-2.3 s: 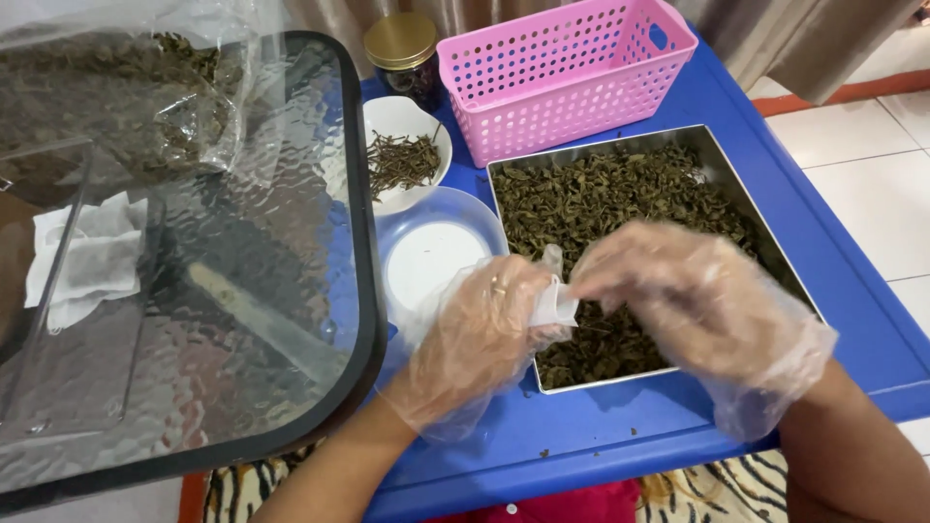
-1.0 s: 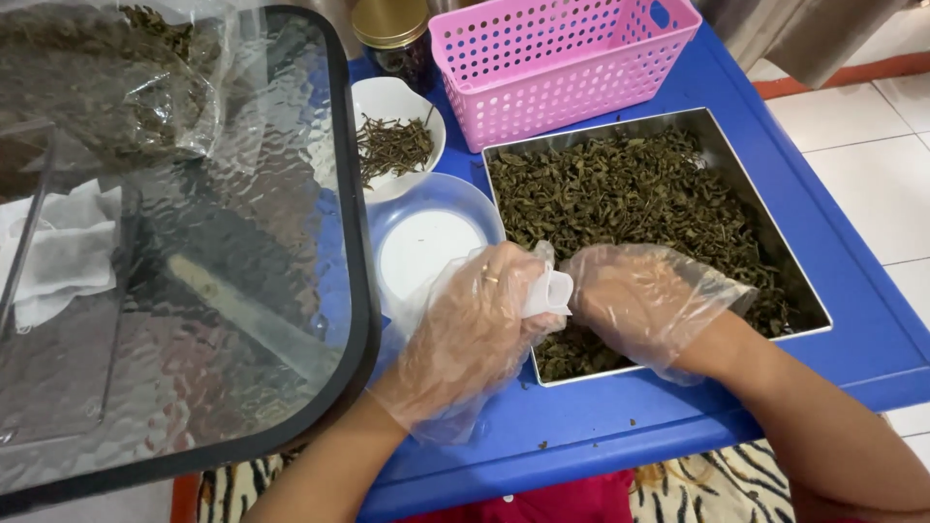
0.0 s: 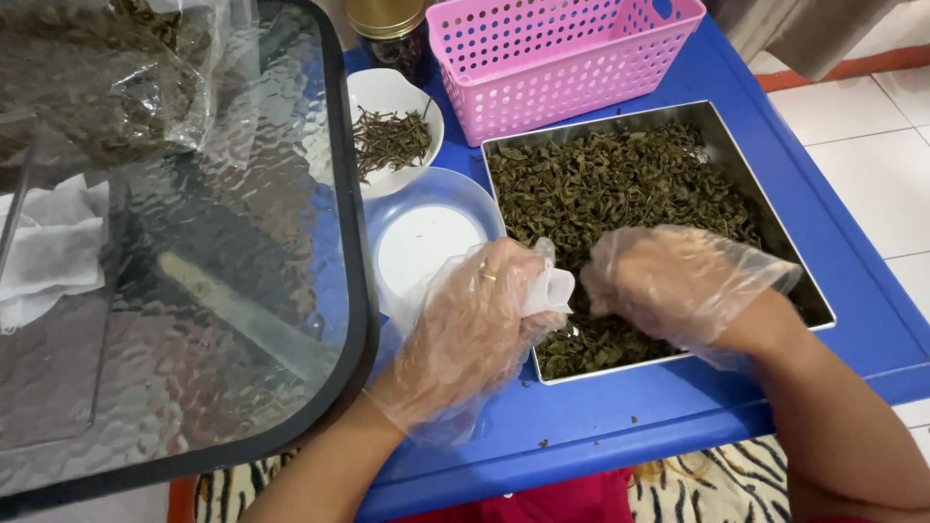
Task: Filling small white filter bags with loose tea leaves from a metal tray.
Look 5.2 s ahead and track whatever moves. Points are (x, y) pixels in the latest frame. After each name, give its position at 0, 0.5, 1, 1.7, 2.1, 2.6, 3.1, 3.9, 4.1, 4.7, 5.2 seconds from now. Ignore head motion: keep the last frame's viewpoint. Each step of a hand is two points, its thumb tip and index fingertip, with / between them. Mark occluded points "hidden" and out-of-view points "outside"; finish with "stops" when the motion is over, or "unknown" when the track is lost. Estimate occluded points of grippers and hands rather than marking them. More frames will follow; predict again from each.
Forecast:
small white filter bag: (549, 291) (549, 289) (536, 277) (542, 289) (568, 310) (567, 315) (549, 296) (555, 297) stops
left hand: (566, 323)/(543, 268) (571, 318)/(546, 262) (546, 303)/(529, 265) (553, 318)/(538, 276) (581, 343)/(561, 272) (579, 345)/(561, 284) (560, 327)/(549, 263) (566, 325)/(548, 268) (569, 326)/(551, 266) (570, 325)/(552, 271) (568, 327)/(555, 277)
right hand: (618, 301)/(606, 306) (642, 296)/(603, 274) (678, 194)/(635, 197) (682, 265)/(641, 248) (569, 198)/(565, 204) (425, 66)/(418, 90) (592, 259)/(595, 271) (601, 243)/(613, 259) (599, 257)/(595, 255) (607, 287)/(601, 289) (592, 299)/(599, 306)

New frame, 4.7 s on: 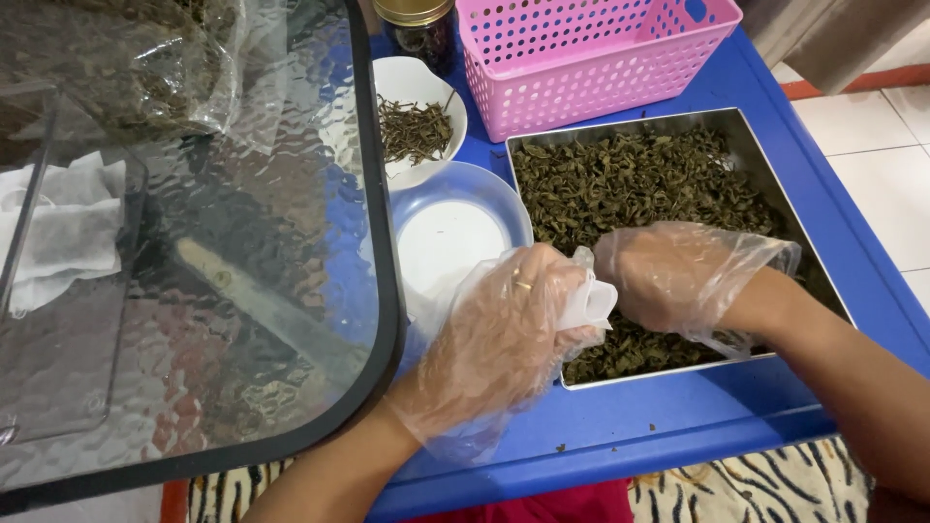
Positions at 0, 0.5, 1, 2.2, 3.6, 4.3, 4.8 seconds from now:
right hand: (631, 291)/(624, 294) (614, 303)/(621, 310) (613, 269)/(603, 266) (602, 265)/(626, 281) (631, 272)/(632, 291) (656, 247)/(679, 274) (622, 250)/(622, 276)

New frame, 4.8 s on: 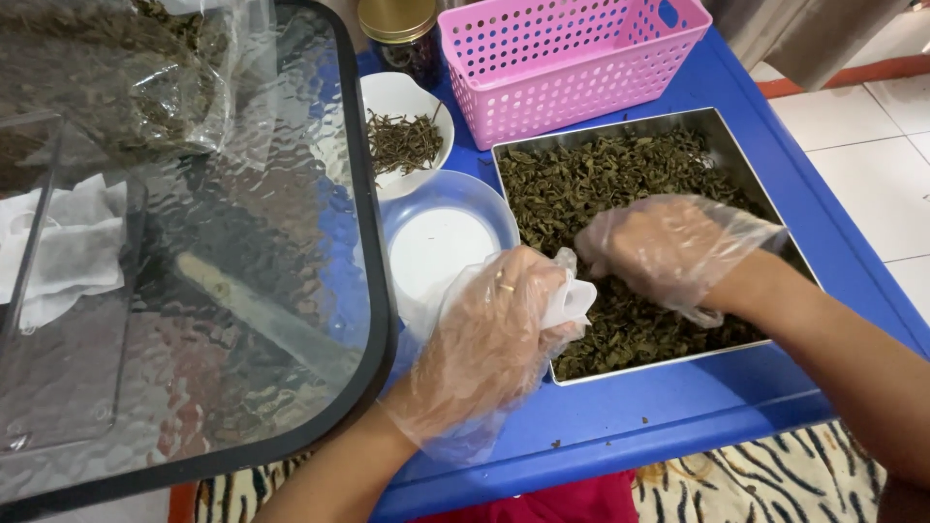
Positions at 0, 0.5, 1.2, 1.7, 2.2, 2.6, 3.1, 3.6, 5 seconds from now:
left hand: (585, 324)/(568, 278) (586, 322)/(561, 276) (587, 328)/(568, 279) (569, 301)/(557, 281) (570, 302)/(556, 292) (572, 309)/(558, 285) stops
right hand: (606, 249)/(607, 273) (630, 236)/(617, 254) (411, 70)/(405, 55) (656, 225)/(646, 208) (672, 254)/(647, 240) (647, 206)/(624, 213) (680, 174)/(659, 180) (641, 218)/(627, 215) (637, 233)/(615, 227)

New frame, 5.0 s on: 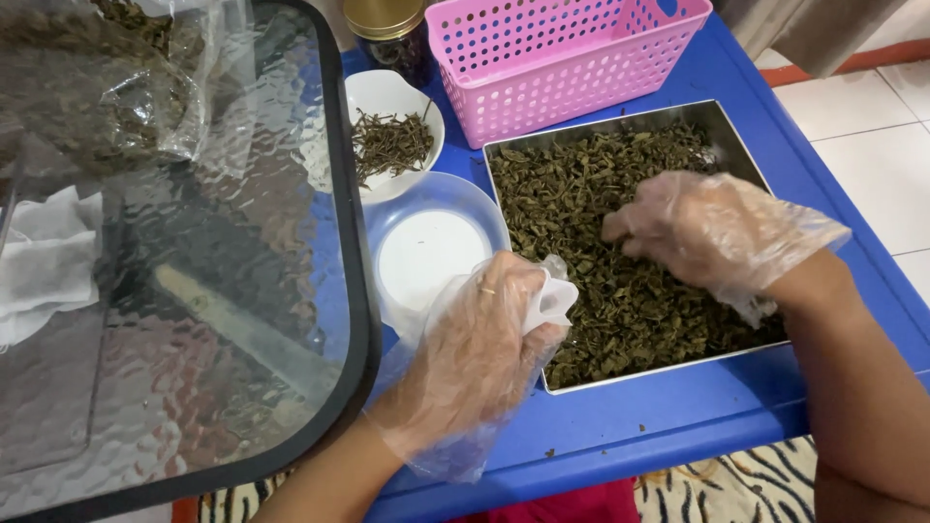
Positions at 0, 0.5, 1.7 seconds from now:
left hand: (557, 326)/(547, 295) (553, 324)/(545, 293) (573, 336)/(557, 296)
right hand: (631, 235)/(609, 229) (653, 228)/(635, 223) (408, 77)/(397, 69)

